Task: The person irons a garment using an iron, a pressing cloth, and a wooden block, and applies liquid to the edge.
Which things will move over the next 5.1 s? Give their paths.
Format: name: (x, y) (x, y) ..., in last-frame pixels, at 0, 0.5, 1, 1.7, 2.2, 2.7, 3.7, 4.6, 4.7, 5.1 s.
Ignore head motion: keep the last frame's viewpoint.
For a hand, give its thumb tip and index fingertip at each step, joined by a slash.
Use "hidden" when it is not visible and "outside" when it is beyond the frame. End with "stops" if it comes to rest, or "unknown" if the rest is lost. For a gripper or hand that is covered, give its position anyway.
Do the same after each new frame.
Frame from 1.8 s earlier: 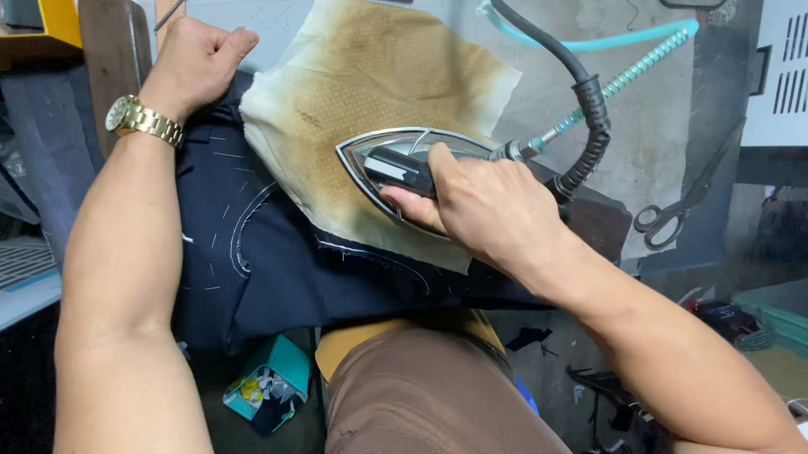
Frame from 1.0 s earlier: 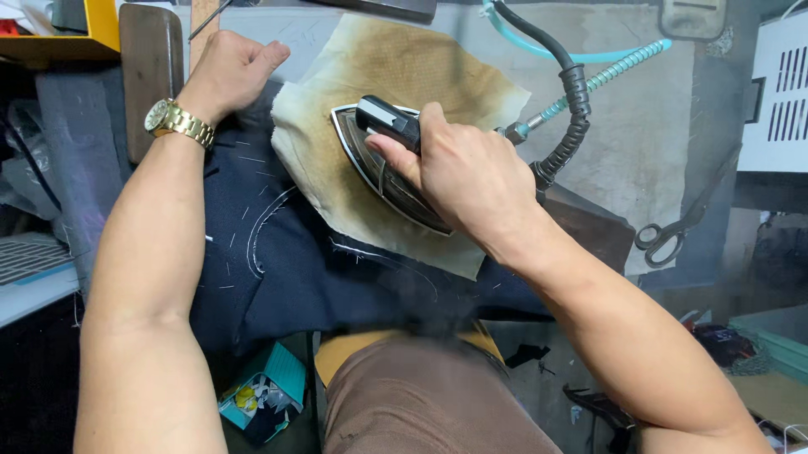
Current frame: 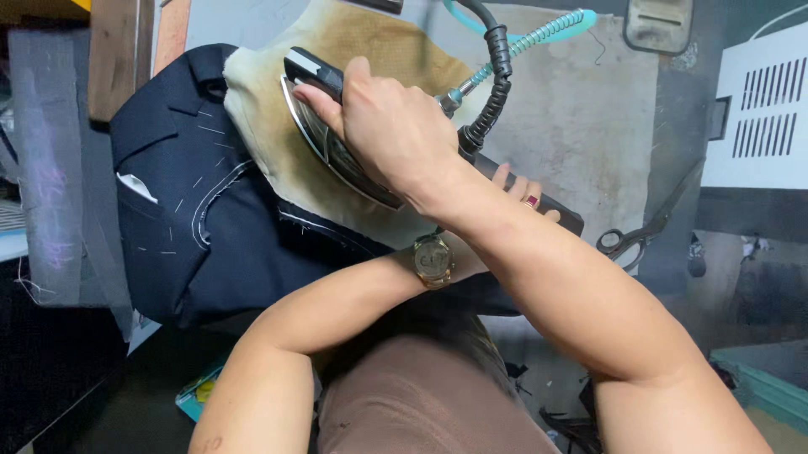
steam iron: (353, 132) (393, 154) (348, 118) (363, 129) (497, 183) (497, 166) (639, 128) (641, 114) stops
dark wooden block: (530, 199) (467, 317) (278, 255) (206, 204) (328, 114) stops
dark wooden block: (379, 4) (379, 4) (379, 4) (379, 4) (379, 4) outside (474, 179) stops
left hand: (514, 275)/(516, 274) (470, 357)/(498, 303) (282, 303)/(282, 236) (216, 250)/(196, 182) (332, 153)/(367, 114) outside (445, 210)/(487, 170) (459, 195)/(462, 172) (460, 193)/(462, 172) (499, 249)/(516, 245)
right hand: (298, 94)/(364, 97) (364, 139)/(418, 131) (315, 87)/(382, 99) (314, 139)/(379, 132) (467, 220)/(522, 208) (442, 201)/(509, 194) (623, 93)/(637, 124) (555, 265)/(558, 249) (556, 260)/(565, 252) (564, 255)/(562, 252)

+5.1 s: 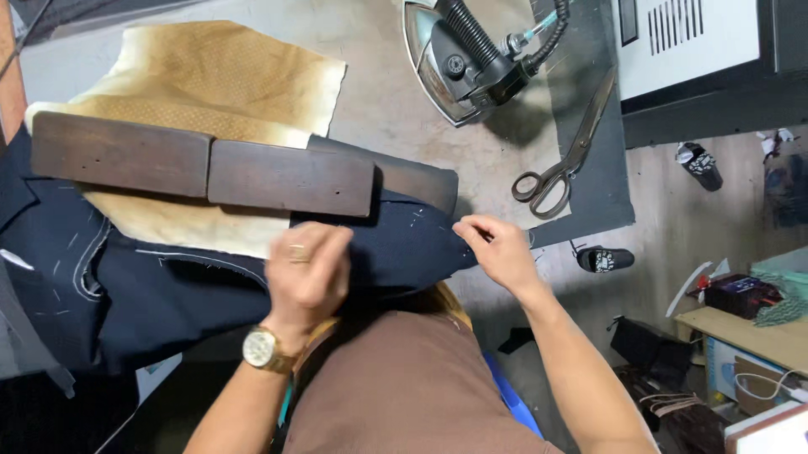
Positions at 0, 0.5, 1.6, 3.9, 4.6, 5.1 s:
left hand: (341, 241)/(353, 234) (427, 232)/(421, 215) (427, 229)/(421, 204) unknown
right hand: (457, 225)/(457, 223) (451, 221)/(445, 228) (437, 218)/(433, 210) (419, 209)/(408, 205) outside outside

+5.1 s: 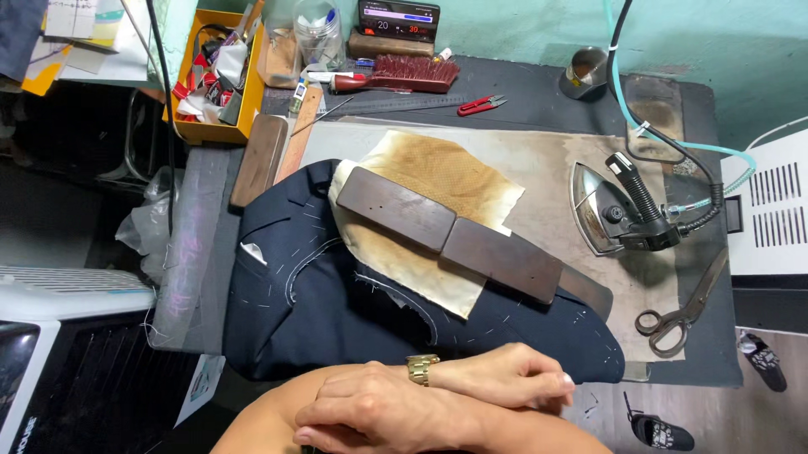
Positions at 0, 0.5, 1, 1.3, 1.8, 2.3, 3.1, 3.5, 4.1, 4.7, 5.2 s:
navy jacket with basting stitches: (372, 303) (372, 303) (372, 303) (372, 303) (372, 303) (372, 303) (372, 303) (372, 303) (386, 287) (368, 279) (386, 287)
dark wooden block: (396, 209) (396, 209) (396, 209) (396, 209) (399, 199) (382, 135) (350, 121) stops
dark wooden block: (502, 260) (502, 260) (502, 260) (502, 260) (508, 250) (492, 263) (542, 197) (516, 200) (522, 207) stops
left hand: (571, 384)/(564, 407) (576, 376)/(569, 394) (611, 387)/(614, 397) (632, 382)/(631, 389) (448, 236)/(456, 214) (374, 161)/(401, 116) (413, 62)/(393, 74) (344, 136)/(347, 141) (373, 192)/(376, 166) (512, 356)/(519, 341) (337, 146)/(339, 162)
right hand: (305, 439)/(305, 433) (332, 447)/(326, 434) (392, 450)/(375, 447) outside/(412, 449) (493, 249)/(500, 231) (465, 277)/(475, 238) (524, 210)/(536, 189) (510, 203)/(514, 190) (501, 278)/(511, 267) (580, 286)/(587, 285) (506, 249)/(513, 245)

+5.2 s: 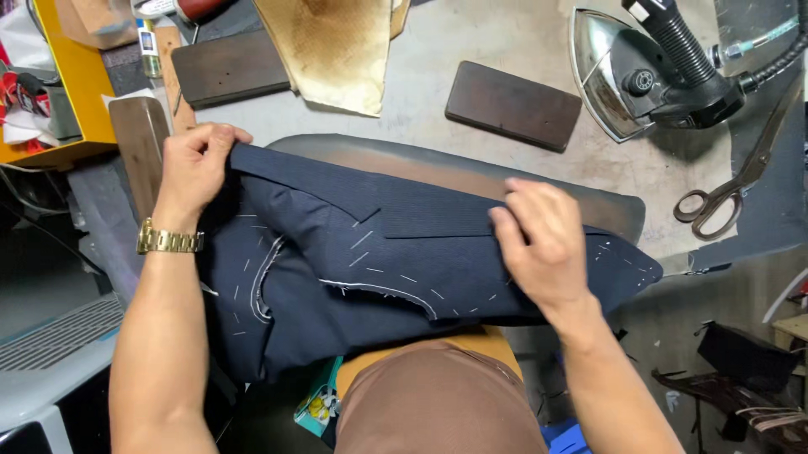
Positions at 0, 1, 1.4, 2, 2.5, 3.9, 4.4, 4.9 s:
navy jacket with basting stitches: (372, 259) (408, 296) (393, 291) (397, 272) (403, 282) (392, 262) (399, 267) (443, 268)
left hand: (232, 125)/(248, 140) (237, 206)/(247, 204) (210, 224)/(212, 264) (227, 110)/(235, 125) (254, 141)/(270, 149) (218, 61)/(202, 103) (248, 71)/(230, 112) outside/(288, 7)
right hand: (496, 210)/(504, 202) (712, 268)/(680, 274) (638, 253)/(611, 270) (619, 250)/(606, 248) (673, 258)/(654, 289) (645, 253)/(617, 258) (649, 252)/(613, 275) (650, 202)/(663, 189)

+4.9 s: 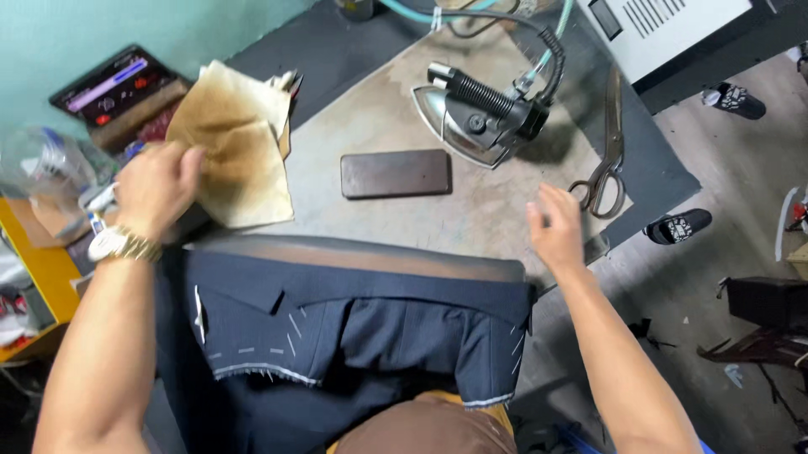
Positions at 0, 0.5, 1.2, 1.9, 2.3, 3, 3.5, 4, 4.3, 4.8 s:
navy jacket with basting stitches: (335, 334) (335, 334) (335, 334) (335, 334) (335, 334) (335, 334) (320, 321) (317, 322) (321, 332) (321, 332)
small wetting brush: hidden hidden hidden (370, 281) (323, 273) (271, 286) (165, 240) (161, 245) (193, 263) (250, 283)
left hand: (199, 151)/(183, 170) outside (345, 92)/(337, 96) (366, 287)/(351, 294) (311, 270)/(303, 285) (266, 287)/(262, 300) (159, 242)/(162, 255) (158, 245)/(159, 257) (185, 262)/(183, 275) (241, 288)/(233, 298)
right hand: (531, 206)/(536, 192) (504, 206)/(517, 185) (505, 200)/(521, 186) (475, 297)/(482, 281) (477, 296)/(484, 282) (479, 295)/(479, 283) (482, 293)/(480, 279) (487, 283)/(487, 276) (484, 285)/(484, 276) (480, 287)/(480, 277)

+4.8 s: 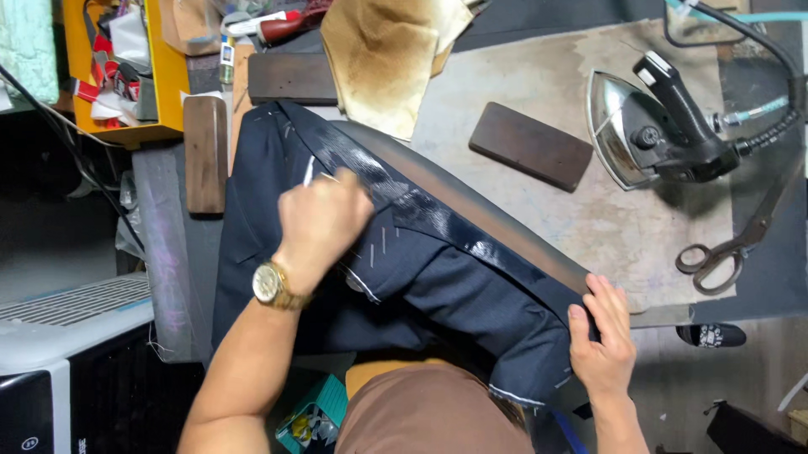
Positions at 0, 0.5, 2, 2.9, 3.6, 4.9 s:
steam iron: (656, 129) (656, 129) (656, 129) (656, 129) (656, 129) (661, 298)
small wetting brush: (364, 189) (499, 249) (366, 194) hidden hidden hidden
left hand: (353, 190)/(341, 195) (495, 255)/(487, 255) (357, 190)/(347, 195) outside/(552, 8) (306, 76)/(282, 113) (321, 79)/(309, 106)
right hand: (575, 307)/(579, 298) (569, 305)/(581, 297) (577, 312)/(578, 301) (640, 352)/(638, 342) (628, 315)/(608, 330) (715, 274)/(716, 272)

